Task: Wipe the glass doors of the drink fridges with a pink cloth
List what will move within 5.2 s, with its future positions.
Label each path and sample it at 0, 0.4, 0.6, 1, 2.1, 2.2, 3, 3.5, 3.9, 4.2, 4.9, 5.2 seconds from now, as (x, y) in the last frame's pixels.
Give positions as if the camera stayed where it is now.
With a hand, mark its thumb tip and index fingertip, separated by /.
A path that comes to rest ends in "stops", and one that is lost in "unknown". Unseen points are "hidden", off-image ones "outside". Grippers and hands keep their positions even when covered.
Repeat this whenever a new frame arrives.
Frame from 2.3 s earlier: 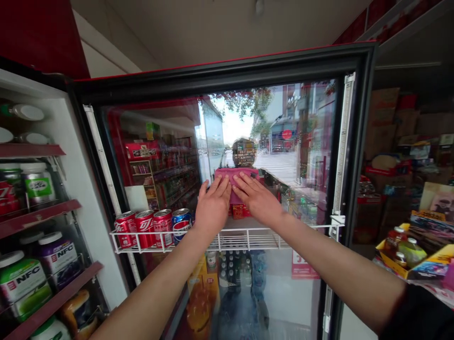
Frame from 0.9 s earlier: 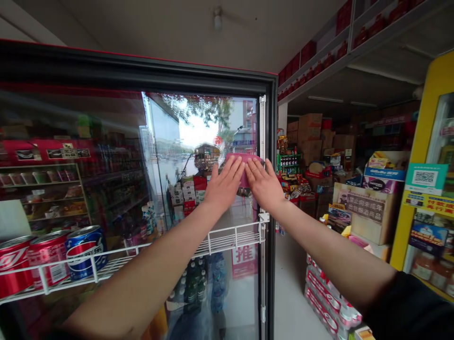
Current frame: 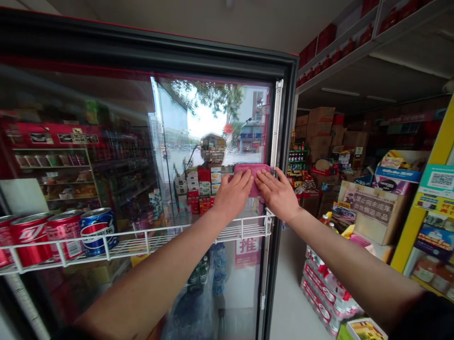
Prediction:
pink cloth: (253, 179) (241, 179) (226, 177) (196, 174) (74, 175) (58, 177) outside (19, 119) (93, 121) (70, 119) (1, 114) (57, 114)
left hand: (246, 189)/(254, 176) (231, 190)/(239, 178) (216, 189)/(224, 177) (188, 186)/(197, 174) (48, 192)/(68, 180) (28, 194)/(51, 182) outside (0, 142)/(15, 119) (79, 142)/(88, 117) (55, 140)/(60, 114) outside (47, 135)/(52, 109)
right hand: (261, 187)/(253, 181) (245, 188)/(240, 181) (230, 185)/(225, 179) (198, 186)/(198, 175) (67, 190)/(67, 176) (49, 193)/(49, 178) outside (19, 141)/(7, 114) (91, 143)/(81, 116) (62, 140)/(55, 113) (5, 142)/outside (61, 138)/(50, 111)

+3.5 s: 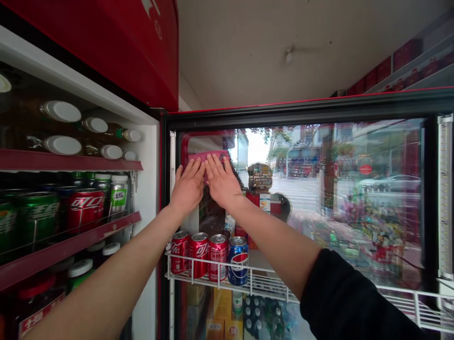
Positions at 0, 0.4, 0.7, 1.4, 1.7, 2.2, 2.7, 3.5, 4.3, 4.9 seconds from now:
pink cloth: (209, 164) (249, 164) (235, 163) (203, 162) (230, 160) (284, 157) (346, 156) (397, 174) (354, 155) (249, 159)
left hand: (201, 179)/(205, 164) (240, 179)/(244, 161) (226, 177)/(228, 160) (199, 177)/(199, 161) (226, 175)/(226, 157) (281, 172)/(280, 153) (343, 171)/(339, 152) (401, 192)/(402, 172) (344, 172)/(350, 150) (232, 176)/(230, 156)
right hand: (209, 179)/(205, 162) (247, 180)/(243, 160) (232, 178)/(228, 160) (203, 179)/(201, 161) (231, 176)/(227, 159) (285, 174)/(280, 155) (344, 174)/(338, 152) (400, 195)/(395, 171) (343, 174)/(345, 148) (234, 181)/(233, 159)

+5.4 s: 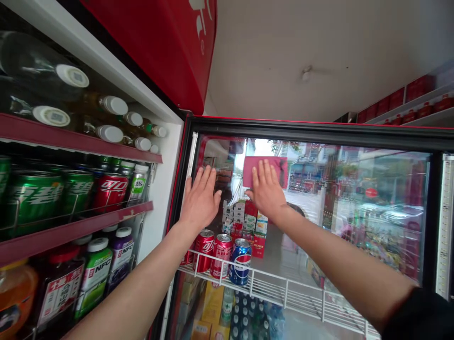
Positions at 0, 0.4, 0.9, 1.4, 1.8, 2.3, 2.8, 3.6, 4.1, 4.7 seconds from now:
pink cloth: (265, 172) (281, 178) (223, 161) (229, 161) (295, 164) (259, 171) (332, 171) (413, 199) (411, 237) (364, 237)
left hand: (218, 191)/(215, 170) (221, 200)/(220, 180) (204, 201)/(204, 181) (210, 196)/(207, 176) (237, 198)/(232, 177) (254, 201)/(249, 178) (297, 207)/(290, 183) (350, 226)/(340, 200) (342, 247)/(331, 219) (307, 254)/(298, 225)
right hand: (246, 189)/(253, 168) (262, 192)/(265, 172) (205, 177)/(203, 159) (211, 175)/(213, 156) (269, 176)/(275, 155) (243, 188)/(244, 168) (307, 185)/(312, 163) (376, 207)/(394, 185) (376, 249)/(387, 224) (342, 253)/(337, 228)

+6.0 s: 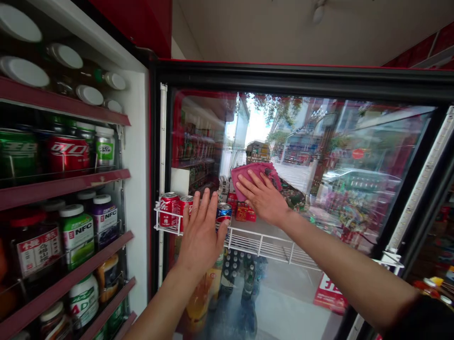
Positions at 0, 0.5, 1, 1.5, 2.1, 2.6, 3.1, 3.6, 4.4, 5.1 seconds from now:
pink cloth: (255, 180) (217, 172) (189, 172) (190, 173) (226, 178) (269, 187) (262, 191) (282, 198) (374, 210) (393, 155)
left hand: (224, 219)/(216, 193) (194, 217)/(187, 194) (170, 218)/(163, 193) (177, 218)/(169, 193) (213, 221)/(206, 197) (249, 225)/(243, 199) (260, 226)/(252, 197) (287, 229)/(277, 201) (337, 240)/(330, 209) (344, 217)/(341, 187)
right hand: (247, 200)/(235, 183) (216, 190)/(198, 180) (186, 189)/(170, 183) (187, 190)/(176, 185) (225, 194)/(210, 187) (269, 204)/(251, 194) (258, 210)/(245, 198) (280, 215)/(266, 202) (364, 225)/(351, 203) (361, 166)/(384, 142)

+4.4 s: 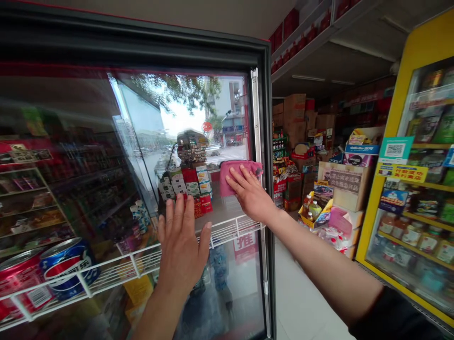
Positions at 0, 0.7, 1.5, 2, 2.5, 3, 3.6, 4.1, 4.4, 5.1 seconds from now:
pink cloth: (240, 178) (234, 126) (184, 165) (100, 180) outside outside outside outside outside outside
left hand: (205, 224)/(191, 197) (202, 201)/(189, 172) (119, 221)/(101, 189) (39, 248)/(8, 213) outside outside outside outside outside outside
right hand: (237, 194)/(223, 179) (219, 142)/(225, 115) (167, 184)/(165, 155) (81, 210)/(66, 181) outside outside outside outside outside (3, 191)/outside

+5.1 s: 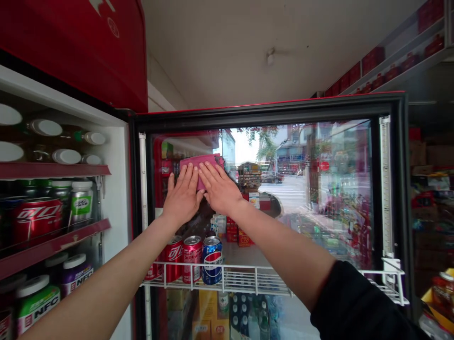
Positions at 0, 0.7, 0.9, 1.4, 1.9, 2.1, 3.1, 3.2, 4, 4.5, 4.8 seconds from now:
pink cloth: (199, 172) (236, 171) (205, 169) (164, 169) (207, 172) (238, 171) (353, 167) (353, 174) (342, 204) (295, 186) (316, 182)
left hand: (201, 189)/(197, 168) (230, 189)/(229, 166) (200, 185)/(200, 164) (158, 185)/(158, 166) (203, 190)/(203, 169) (236, 189)/(233, 166) (359, 187)/(357, 165) (361, 194)/(360, 172) (350, 226)/(344, 203) (298, 205)/(293, 185) (314, 199)/(314, 179)
right hand: (204, 192)/(198, 171) (232, 192)/(229, 169) (203, 190)/(200, 167) (160, 187)/(158, 168) (206, 193)/(204, 172) (236, 194)/(234, 170) (349, 191)/(350, 167) (351, 198)/(351, 175) (344, 226)/(335, 204) (290, 218)/(291, 188) (309, 211)/(313, 183)

